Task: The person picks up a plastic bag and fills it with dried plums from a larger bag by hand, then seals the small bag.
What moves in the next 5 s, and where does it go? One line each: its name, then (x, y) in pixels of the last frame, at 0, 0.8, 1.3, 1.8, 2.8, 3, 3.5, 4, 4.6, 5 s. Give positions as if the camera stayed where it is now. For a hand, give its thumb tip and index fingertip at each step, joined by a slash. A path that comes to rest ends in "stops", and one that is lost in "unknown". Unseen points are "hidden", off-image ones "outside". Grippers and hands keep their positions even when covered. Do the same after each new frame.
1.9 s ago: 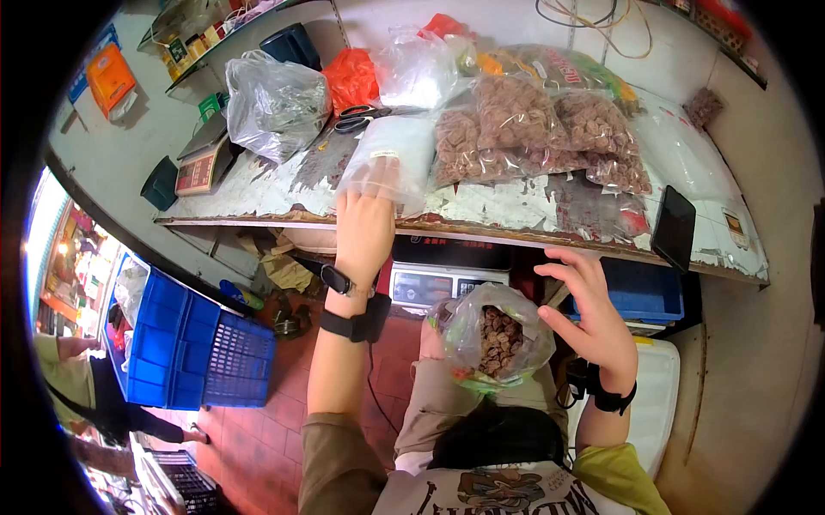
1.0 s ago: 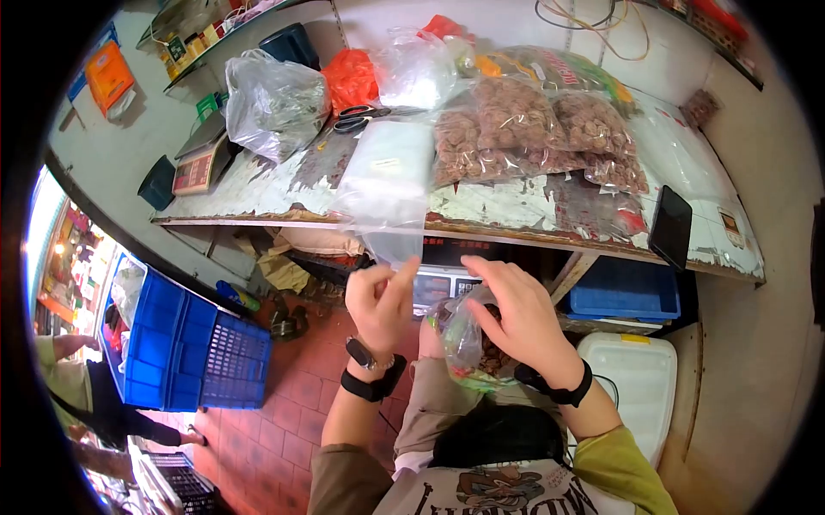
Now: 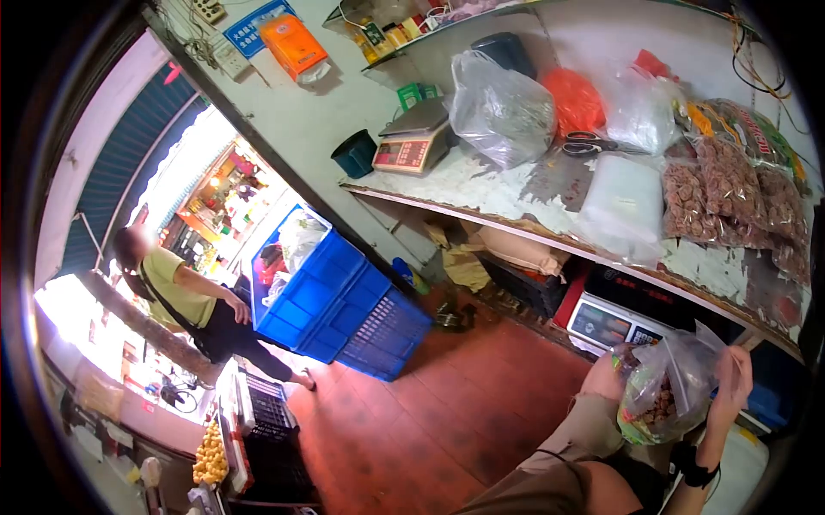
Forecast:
small clear zip bag: (696, 367) (706, 359) hidden hidden (712, 390) (706, 392) (711, 393) (701, 394) (683, 377) (669, 386)

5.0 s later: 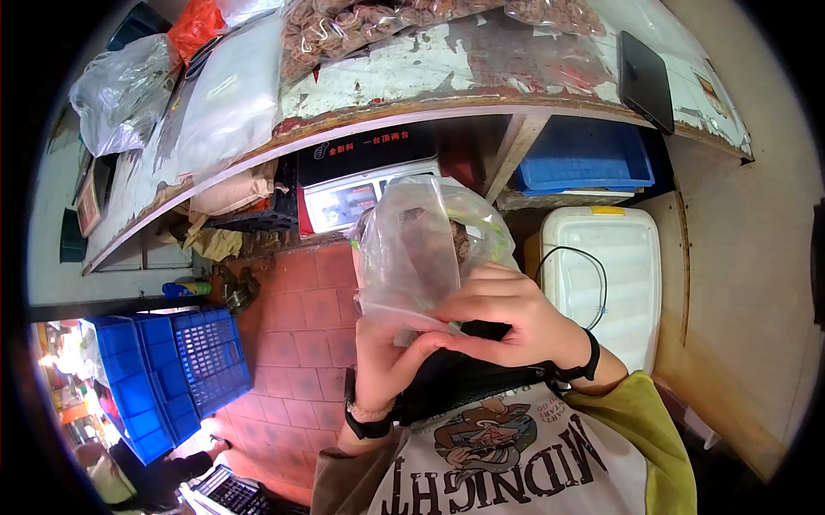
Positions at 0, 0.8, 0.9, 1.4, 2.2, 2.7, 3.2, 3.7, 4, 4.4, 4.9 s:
small clear zip bag: (412, 260) (427, 264) (427, 264) (430, 263) (434, 272) (420, 267) (410, 263) (405, 267) (402, 280) (373, 332) (337, 417)
left hand: (450, 328)/(444, 327) (454, 310)/(448, 309) (453, 307)/(446, 307) (458, 295)/(453, 292) (462, 312)/(459, 307) (456, 305)/(451, 301) (436, 300)/(409, 262) (415, 310)/(423, 295) (373, 307)/(364, 307) (354, 372)/(344, 386) (364, 452)/(348, 458)
right hand: (453, 337)/(441, 317) (475, 307)/(479, 308) (475, 304)/(478, 305) (476, 294)/(486, 296) (483, 304)/(496, 306) (470, 299)/(467, 281) (457, 315)/(445, 298) (448, 324)/(436, 313) (461, 332)/(432, 301) (480, 295)/(488, 284) (422, 389)/(406, 378)

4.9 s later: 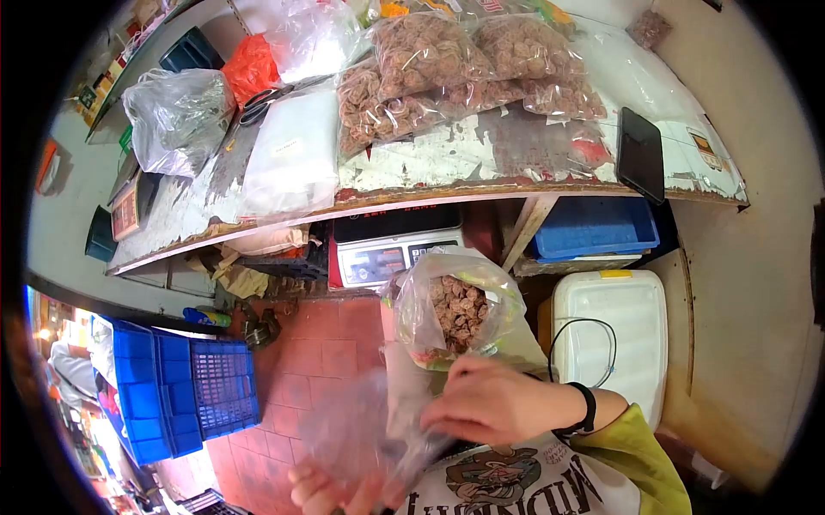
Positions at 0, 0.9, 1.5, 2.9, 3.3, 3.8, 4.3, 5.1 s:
small clear zip bag: (367, 438) (446, 374) (451, 381) (472, 402) (435, 382) (433, 377) (444, 375) (445, 378)
large open bag of dried plums: (456, 306) (456, 306) (456, 306) (456, 306) (456, 306) (456, 306) (449, 304) (439, 307)
left hand: (384, 472)/(372, 474) (498, 421)/(473, 346) (478, 399)/(453, 364) (492, 434)/(502, 373) (454, 410)/(426, 356) (452, 402)/(417, 349) (464, 400)/(430, 346) (459, 400)/(429, 358)
right hand: (443, 418)/(431, 406) (466, 378)/(474, 378) (472, 353)/(487, 356) (484, 429)/(470, 419) (459, 334)/(446, 320) (447, 316)/(434, 292) (478, 316)/(480, 307) (438, 303)/(440, 265)

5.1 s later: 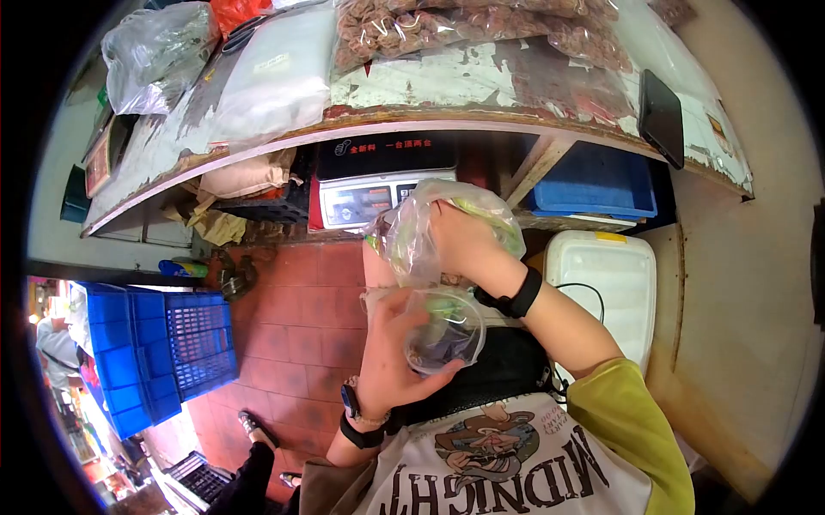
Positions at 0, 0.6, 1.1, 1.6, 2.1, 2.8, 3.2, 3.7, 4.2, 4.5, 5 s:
small clear zip bag: (441, 332) (428, 332) (438, 333) (435, 333) (438, 334) (443, 336) (443, 335) (469, 331) (473, 338) (468, 342) (435, 382)
handful of dried plums: hidden hidden hidden hidden hidden (456, 263) (486, 275) (489, 328) (476, 338) (464, 342) (430, 366)
left hand: (455, 357)/(425, 307) (453, 366)/(409, 304) (447, 357)/(418, 305) (446, 354)/(417, 298) (448, 354)/(420, 301) (450, 357)/(423, 304) (451, 354)/(424, 304) (489, 361)/(460, 284) (500, 364)/(463, 277) (502, 368)/(458, 276) (468, 403)/(402, 327)
right hand: (430, 247)/(434, 205) (416, 251)/(409, 225) (400, 264)/(398, 244) (406, 272)/(402, 255) (426, 270)/(421, 259) (433, 274)/(436, 245) (470, 283)/(475, 254) (484, 346)/(478, 310) (486, 354)/(461, 325) (493, 354)/(451, 317) (507, 318)/(494, 275)

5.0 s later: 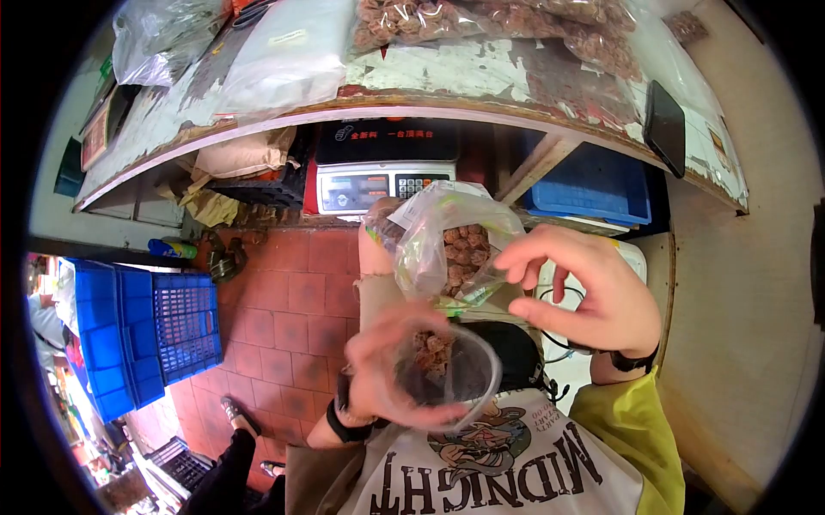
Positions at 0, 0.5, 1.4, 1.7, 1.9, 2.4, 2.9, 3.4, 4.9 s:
small clear zip bag: (436, 371) (413, 323) (420, 325) (414, 322) (419, 322) (420, 322) (426, 322) (431, 330) (453, 333)
handful of dried plums: (432, 354) (406, 324) (412, 327) (406, 324) (408, 326) (408, 327) (413, 332) (414, 335) (435, 346)
left hand: (465, 395)/(409, 312) (444, 356)/(393, 289) (446, 353)/(417, 298) (442, 351)/(408, 295) (443, 351)/(410, 294) (442, 350)/(408, 292) (445, 350)/(416, 291) (448, 359)/(426, 304) (472, 358)/(449, 293)
right hand: (515, 308)/(503, 263) (439, 267)/(433, 241) (399, 251)/(399, 230) (407, 264)/(404, 236) (412, 253)/(415, 240) (419, 263)/(415, 244) (422, 272)/(419, 256) (427, 264)/(425, 254) (538, 249)/(523, 240)

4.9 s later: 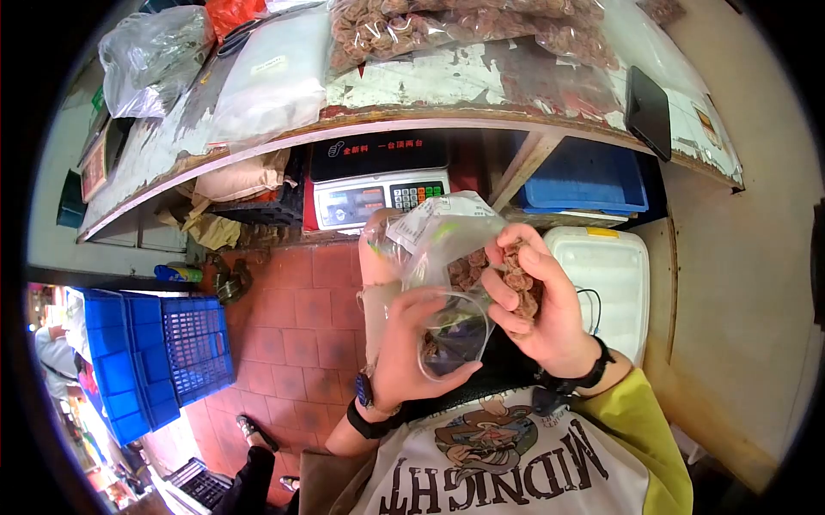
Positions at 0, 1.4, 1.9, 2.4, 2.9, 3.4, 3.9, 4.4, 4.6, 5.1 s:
small clear zip bag: (450, 335) (428, 339) (426, 338) (427, 342) (432, 332) (430, 328) (434, 328) (432, 332) (434, 331) (428, 335)
handful of dried plums: (518, 279) (420, 341) (419, 340) (426, 340) (431, 336) (429, 334) (435, 337) (435, 339) (434, 339) (426, 339)
handful of dried plums: hidden hidden hidden hidden hidden hidden hidden (414, 256) (428, 262) (491, 268)
left hand: (471, 358)/(442, 296) (452, 359)/(426, 307) (449, 360)/(418, 308) (448, 366)/(417, 312) (452, 354)/(427, 303) (450, 352)/(423, 296) (453, 354)/(428, 297) (453, 357)/(428, 300) (453, 356)/(428, 299) (454, 360)/(414, 298)
right hand: (521, 247)/(506, 239) (471, 286)/(467, 277) (450, 285)/(443, 248) (446, 282)/(428, 218) (399, 281)/(385, 262) (413, 282)/(406, 266) (409, 292)/(404, 278) (400, 263)/(398, 247) (421, 249)/(408, 240) (499, 273)/(466, 253)

